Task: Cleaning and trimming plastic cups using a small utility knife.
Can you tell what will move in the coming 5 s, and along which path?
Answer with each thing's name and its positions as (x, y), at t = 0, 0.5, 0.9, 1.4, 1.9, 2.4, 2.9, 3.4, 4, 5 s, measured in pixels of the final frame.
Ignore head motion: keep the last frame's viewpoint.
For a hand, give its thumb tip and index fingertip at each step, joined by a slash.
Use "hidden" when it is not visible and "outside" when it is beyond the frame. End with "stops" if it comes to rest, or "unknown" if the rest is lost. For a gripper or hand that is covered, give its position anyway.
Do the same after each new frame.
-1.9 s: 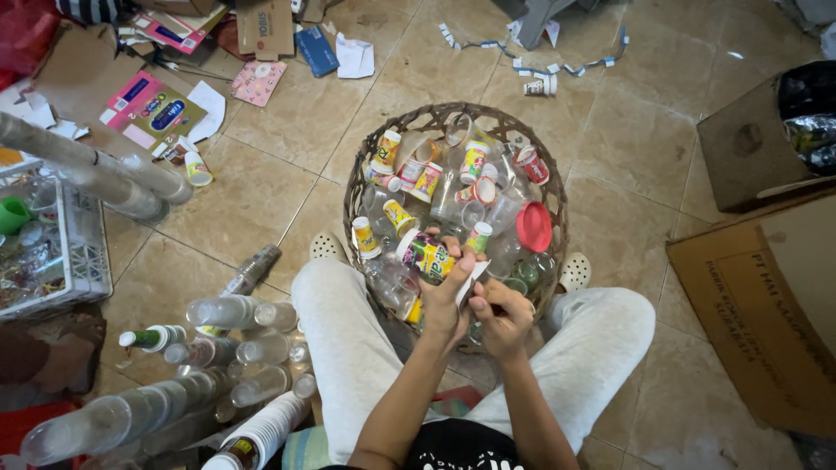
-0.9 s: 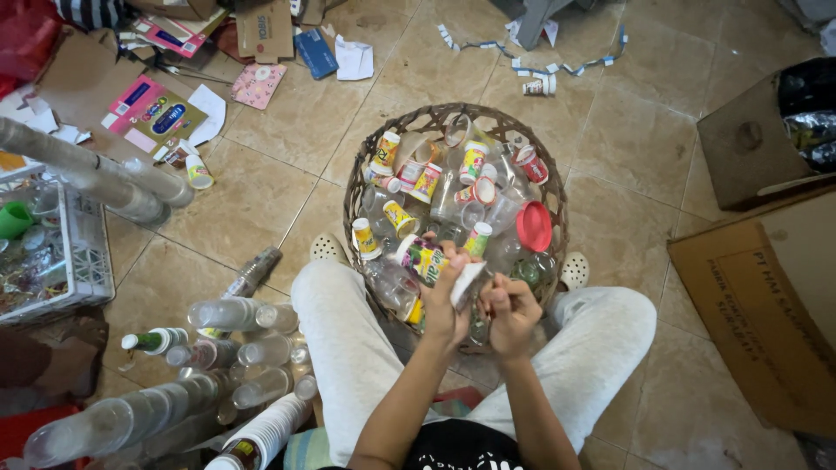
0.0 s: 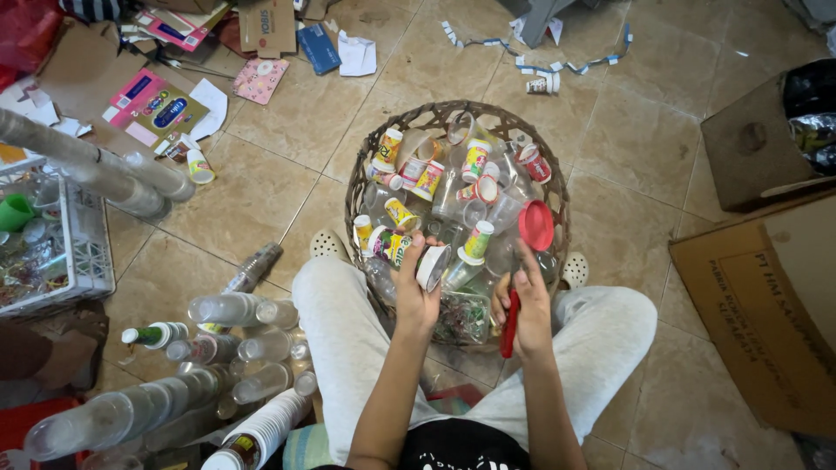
purple printed plastic cup: (404, 253) (418, 257) (437, 255) (442, 265) (440, 271) (440, 269) (440, 275) (436, 270) (458, 252) (438, 266)
left hand: (423, 243)/(409, 232) (411, 235)/(417, 227) (421, 238)/(436, 227) (467, 264)/(453, 253) (472, 272)/(452, 256) (476, 269)/(436, 240) (476, 273)/(438, 244) (466, 260)/(450, 249) (460, 255)/(462, 245) (477, 268)/(421, 230)
right hand: (521, 273)/(519, 241) (519, 282)/(513, 259) (491, 296)/(489, 281) (462, 312)/(458, 302) (473, 311)/(476, 313) (462, 309)/(459, 305) (490, 291)/(482, 285) (467, 298)/(469, 291) (490, 296)/(490, 288) (474, 316)/(473, 310)

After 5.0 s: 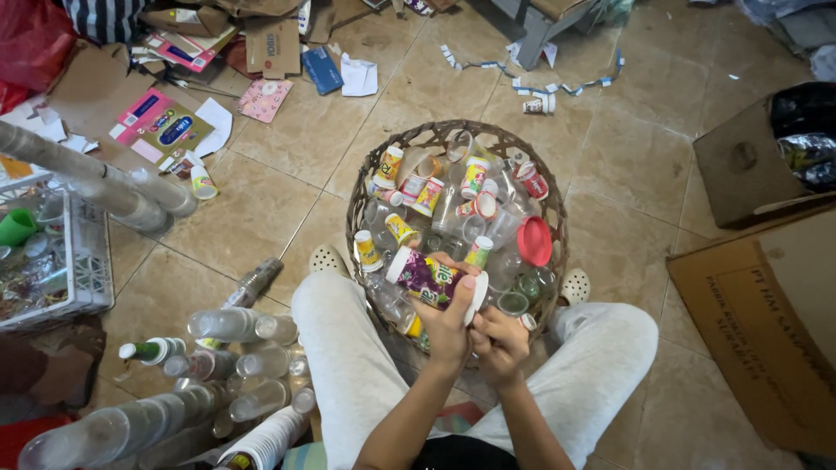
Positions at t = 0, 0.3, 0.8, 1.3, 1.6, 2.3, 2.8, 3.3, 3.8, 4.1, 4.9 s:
purple printed plastic cup: (435, 281) (435, 286) (441, 289) (438, 293) (434, 287) (429, 286) (445, 296) (449, 260) (441, 275) (430, 284) (423, 281)
left hand: (473, 283)/(418, 244) (474, 288)/(412, 252) (484, 285)/(446, 268) (480, 284)/(413, 260) (473, 279)/(435, 264) (468, 282)/(427, 261) (489, 291)/(439, 262) (445, 255)/(451, 248) (473, 267)/(455, 256) (472, 277)/(435, 263) (461, 272)/(408, 246)
right hand: (471, 330)/(470, 324) (481, 324)/(477, 331) (494, 319)/(487, 331) (492, 320)/(488, 325) (478, 325)/(475, 342) (475, 320)/(470, 336) (508, 307)/(495, 312) (472, 314)/(473, 315) (475, 315)/(474, 318) (469, 333)/(466, 330) (458, 330)/(457, 327)

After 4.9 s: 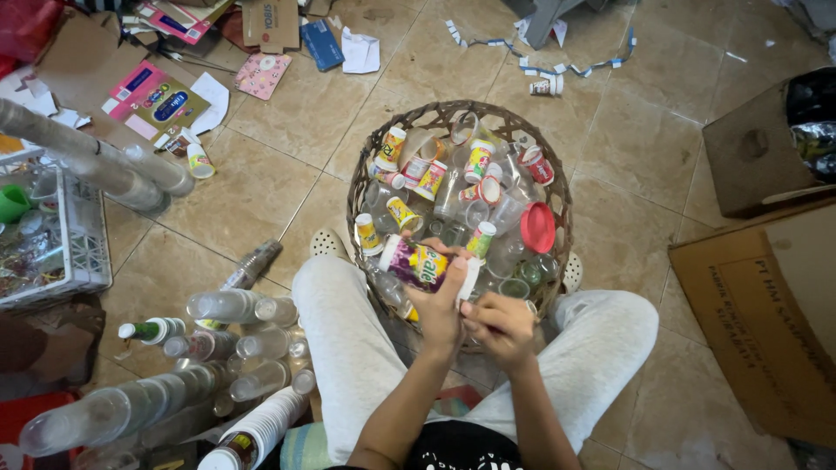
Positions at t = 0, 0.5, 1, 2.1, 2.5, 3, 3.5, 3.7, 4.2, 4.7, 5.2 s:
purple printed plastic cup: (426, 266) (424, 274) (427, 277) (443, 266) (449, 262) (462, 256) (450, 258) (443, 258) (438, 260) (442, 265) (432, 265)
left hand: (465, 258)/(412, 232) (465, 263)/(408, 243) (464, 275)/(413, 242) (471, 263)/(439, 246) (457, 253)/(467, 243) (477, 249)/(469, 246) (485, 249)/(454, 241) (479, 252)/(444, 243) (475, 250)/(439, 244) (475, 261)/(439, 243) (468, 258)/(430, 243)
right hand: (461, 316)/(459, 313) (460, 312)/(457, 307) (467, 311)/(473, 329) (471, 314)/(473, 312) (473, 307)/(473, 306) (471, 305)/(471, 297) (470, 304)/(466, 296) (465, 304)/(461, 299) (462, 304)/(458, 293) (463, 312)/(494, 276) (462, 307)/(485, 263)

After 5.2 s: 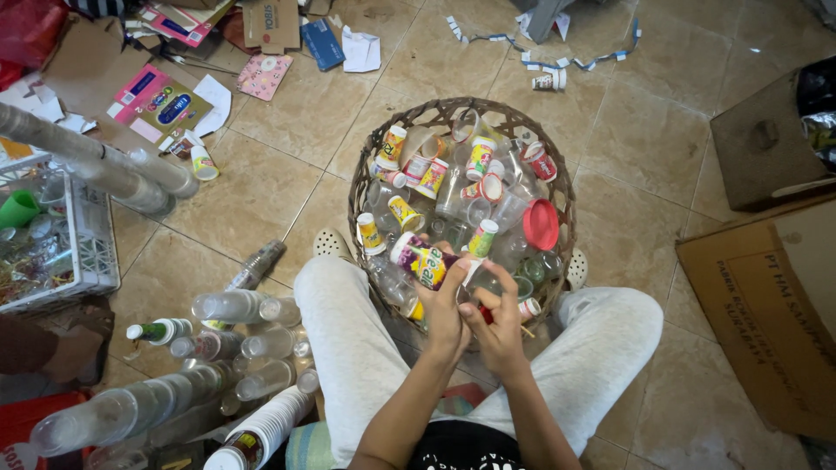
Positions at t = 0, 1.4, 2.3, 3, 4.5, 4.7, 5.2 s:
purple printed plastic cup: (432, 266) (433, 288) (435, 295) (446, 303) (397, 248) (411, 250) (434, 253)
red utility knife: (486, 313) (510, 325) (515, 324) hidden (483, 292) (467, 308) (488, 314)
left hand: (469, 259)/(431, 245) (477, 287)/(412, 252) (481, 295)/(414, 259) (485, 300)/(430, 261) (409, 236)/(409, 226) (411, 237)/(416, 228) (412, 238)/(431, 231)
right hand: (462, 308)/(486, 265) (491, 318)/(489, 315) (496, 312)/(496, 327) (502, 320)/(508, 331) (474, 301)/(474, 272) (460, 314)/(462, 297) (471, 309)/(473, 303)

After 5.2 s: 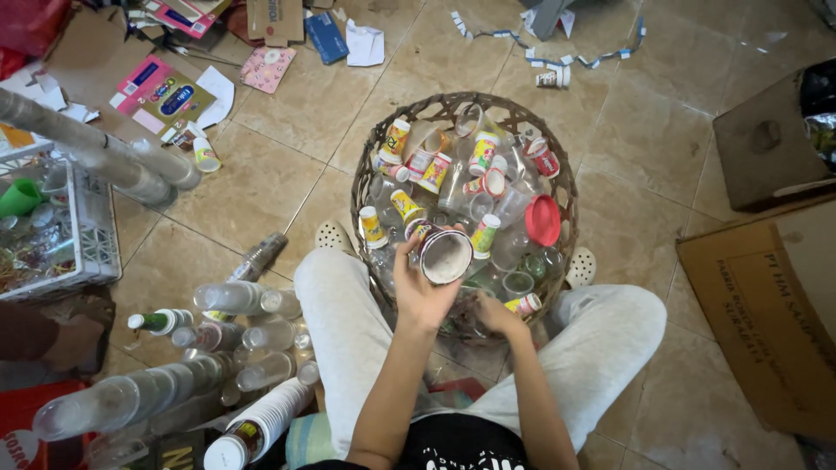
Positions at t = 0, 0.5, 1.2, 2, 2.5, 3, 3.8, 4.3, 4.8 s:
purple printed plastic cup: (438, 249) (386, 242) (436, 239) (474, 276) (463, 276) (447, 260) (455, 274) (462, 275) (434, 304)
red utility knife: (491, 311) (528, 323) (529, 319) (524, 342) (518, 340) (556, 320) (536, 326) (528, 336) (528, 348)
left hand: (415, 235)/(434, 227) (361, 234)/(373, 230) (397, 219)/(421, 209) (500, 296)/(474, 245) (489, 298)/(459, 243) (418, 255)/(450, 233) (436, 264)/(458, 247) (463, 281)/(479, 259) (476, 308)/(404, 256)
right hand: (473, 306)/(475, 300) (519, 277)/(511, 241) (537, 271)/(536, 229) (496, 330)/(503, 327) (493, 329)/(497, 329) (531, 310)/(535, 301) (503, 322)/(509, 317) (498, 329)/(503, 324) (498, 345)/(509, 346)

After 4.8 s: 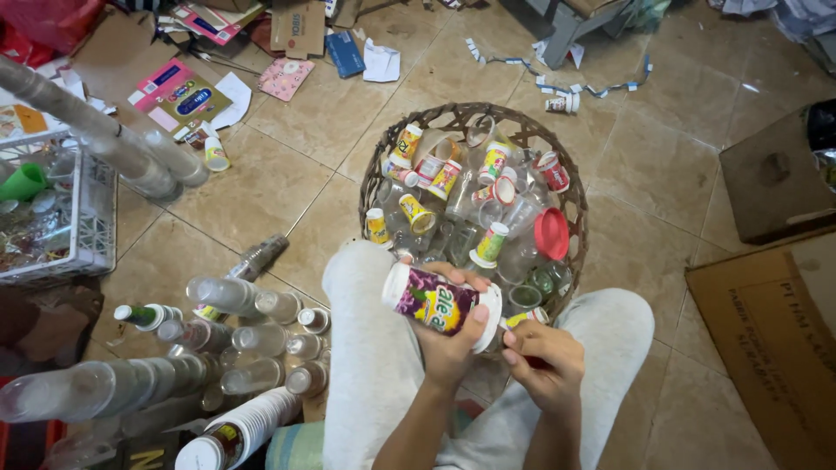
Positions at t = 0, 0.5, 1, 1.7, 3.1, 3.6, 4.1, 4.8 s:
purple printed plastic cup: (440, 304) (442, 314) (444, 308) (451, 282) (447, 280) (454, 281) (445, 265) (455, 277)
red utility knife: (533, 359) (534, 354) (533, 347) (498, 344) (504, 334) (517, 331) (538, 328) (529, 325)
left hand: (483, 312)/(413, 254) (486, 314)/(407, 272) (486, 308)/(410, 267) (468, 285)/(462, 261) (480, 285)/(463, 263) (477, 275)/(467, 263) (429, 257)/(442, 231) (430, 256)/(460, 241)
right hand: (502, 354)/(513, 355) (504, 343)/(509, 344) (505, 344)/(516, 344) (472, 340)/(480, 333) (478, 322)/(482, 321) (491, 315)/(495, 327) (511, 313)/(515, 319) (498, 313)/(506, 307)

